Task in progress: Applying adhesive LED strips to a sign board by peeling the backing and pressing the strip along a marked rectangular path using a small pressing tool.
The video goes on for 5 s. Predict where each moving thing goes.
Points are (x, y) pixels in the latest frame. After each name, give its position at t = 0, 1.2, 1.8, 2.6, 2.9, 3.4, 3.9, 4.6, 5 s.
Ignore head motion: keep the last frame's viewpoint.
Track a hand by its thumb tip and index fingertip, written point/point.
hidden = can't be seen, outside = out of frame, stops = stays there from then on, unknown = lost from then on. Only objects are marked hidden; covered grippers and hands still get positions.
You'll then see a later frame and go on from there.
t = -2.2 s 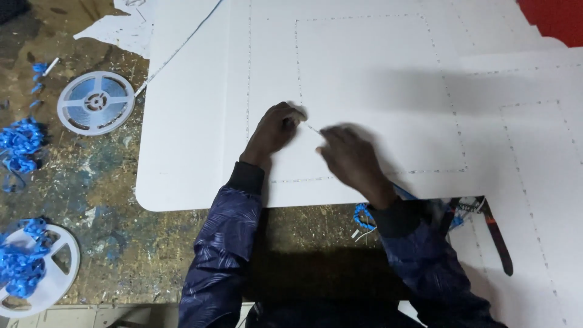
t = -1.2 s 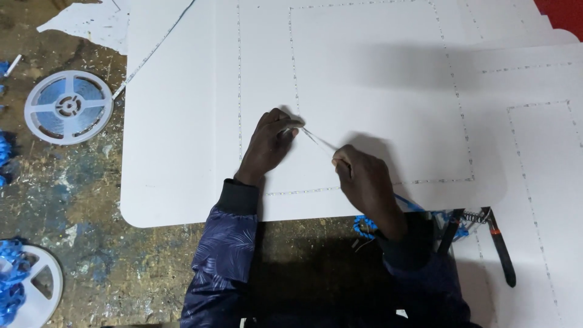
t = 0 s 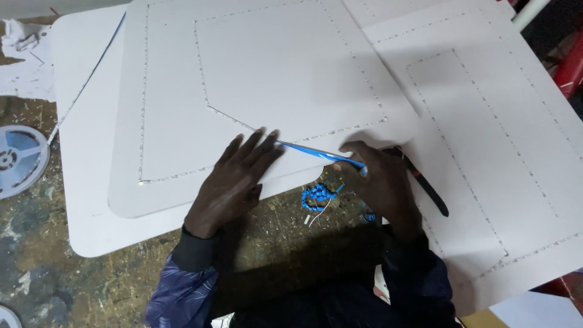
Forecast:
white sign board with LED rectangles: (264, 73) (255, 75) (251, 75) (233, 65) stops
LED strip piece with blue backing: (305, 149) (324, 117) (304, 95) (267, 102) (265, 111) (272, 120) (274, 120) (266, 109) (266, 109)
left hand: (256, 191)/(283, 150) (233, 207)/(254, 178) (235, 181)/(234, 159) (193, 129)/(196, 124) (191, 131)/(197, 126) (193, 133)/(196, 127) (194, 133)/(198, 127) (193, 133)/(196, 126) (190, 132)/(192, 125)
right hand: (338, 169)/(340, 150) (409, 115)/(409, 106) (400, 98)/(400, 76) (220, 123)/(210, 119) (215, 140)/(204, 141) (216, 143)/(209, 140) (226, 135)/(219, 135) (207, 129)/(202, 131) (207, 128)/(201, 129)

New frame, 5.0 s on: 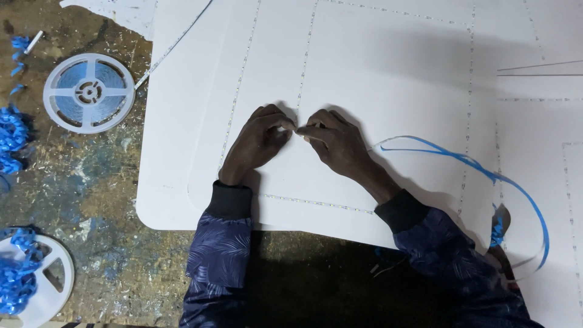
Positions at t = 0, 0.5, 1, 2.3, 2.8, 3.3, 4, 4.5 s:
LED strip piece with blue backing: (387, 142) (388, 143) (396, 144) (402, 136) (400, 136) (400, 135) (413, 141) (420, 146)
left hand: (289, 135)/(295, 129) (293, 136)/(297, 131) (294, 135)/(296, 131) (300, 135)/(295, 133) (299, 135)/(293, 135) (301, 133)/(295, 133) (336, 162)/(329, 135) (334, 163)/(315, 137)
right hand: (309, 137)/(301, 136) (310, 139)/(305, 133) (328, 145)/(326, 141) (341, 133)/(333, 118) (338, 139)/(330, 139) (337, 140)/(330, 140) (335, 140)/(329, 138) (333, 135)/(326, 132)

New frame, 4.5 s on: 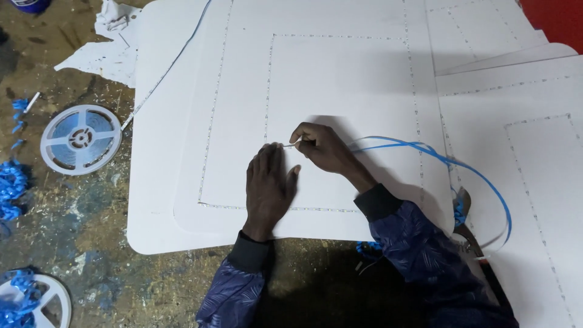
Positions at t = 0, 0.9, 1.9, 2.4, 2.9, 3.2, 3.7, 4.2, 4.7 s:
LED strip piece with blue backing: (373, 142) (401, 151) (411, 151) (416, 149) (413, 151) (412, 152) (427, 148) (420, 148) (415, 160)
left hand: (299, 167)/(282, 147) (300, 169)/(292, 149) (327, 166)/(325, 144) (319, 169)/(300, 146) (319, 169)/(300, 147) (344, 171)/(328, 147) (363, 174)/(345, 150) (366, 179)/(348, 155) (391, 267)/(387, 213)
right hand: (299, 145)/(292, 143) (327, 145)/(326, 140) (346, 146)/(343, 144) (349, 145)/(342, 142) (352, 150)/(345, 147) (351, 149)/(344, 147) (364, 148)/(364, 146) (491, 154)/(497, 148) (407, 176)/(410, 162)

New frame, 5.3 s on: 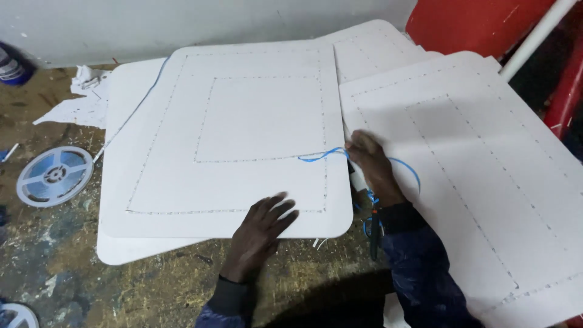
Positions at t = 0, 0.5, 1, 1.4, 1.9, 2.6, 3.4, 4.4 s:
white sign board with LED rectangles: (248, 123) (246, 122) (349, 117) (321, 128) (317, 123) (310, 114) stops
LED strip piece with blue backing: (328, 153) (320, 155) (336, 174) (273, 191) (276, 193) (271, 181) (270, 162) (265, 166)
left hand: (279, 237)/(297, 211) (281, 239)/(293, 224) (268, 210)/(274, 187) (197, 217)/(203, 196) (259, 142)/(265, 128) (249, 125)/(256, 117) (248, 127)/(259, 118) (260, 123)/(260, 119)
right hand: (348, 144)/(355, 131) (338, 144)/(339, 150) (355, 189)/(357, 187) (275, 221)/(266, 220) (295, 226)/(291, 217) (265, 170)/(268, 147) (263, 161)/(265, 161) (262, 174)/(263, 169)

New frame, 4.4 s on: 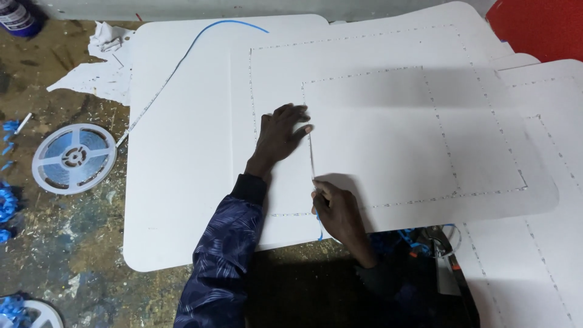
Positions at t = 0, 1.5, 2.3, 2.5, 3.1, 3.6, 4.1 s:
LED strip piece with blue backing: (313, 180) (315, 184) (324, 198) (346, 191) (362, 197) (408, 179) (395, 205)
left hand: (312, 127)/(310, 120) (322, 163)/(311, 135) (318, 166)/(313, 138) (316, 167)/(313, 142) (321, 176)/(321, 174) (323, 173)/(323, 171) (329, 169)/(326, 172)
right hand: (313, 194)/(312, 185) (314, 197)/(311, 192) (322, 209)/(323, 205) (350, 206)/(348, 201) (369, 208)/(369, 201) (455, 185)/(451, 180) (471, 165)/(474, 139)

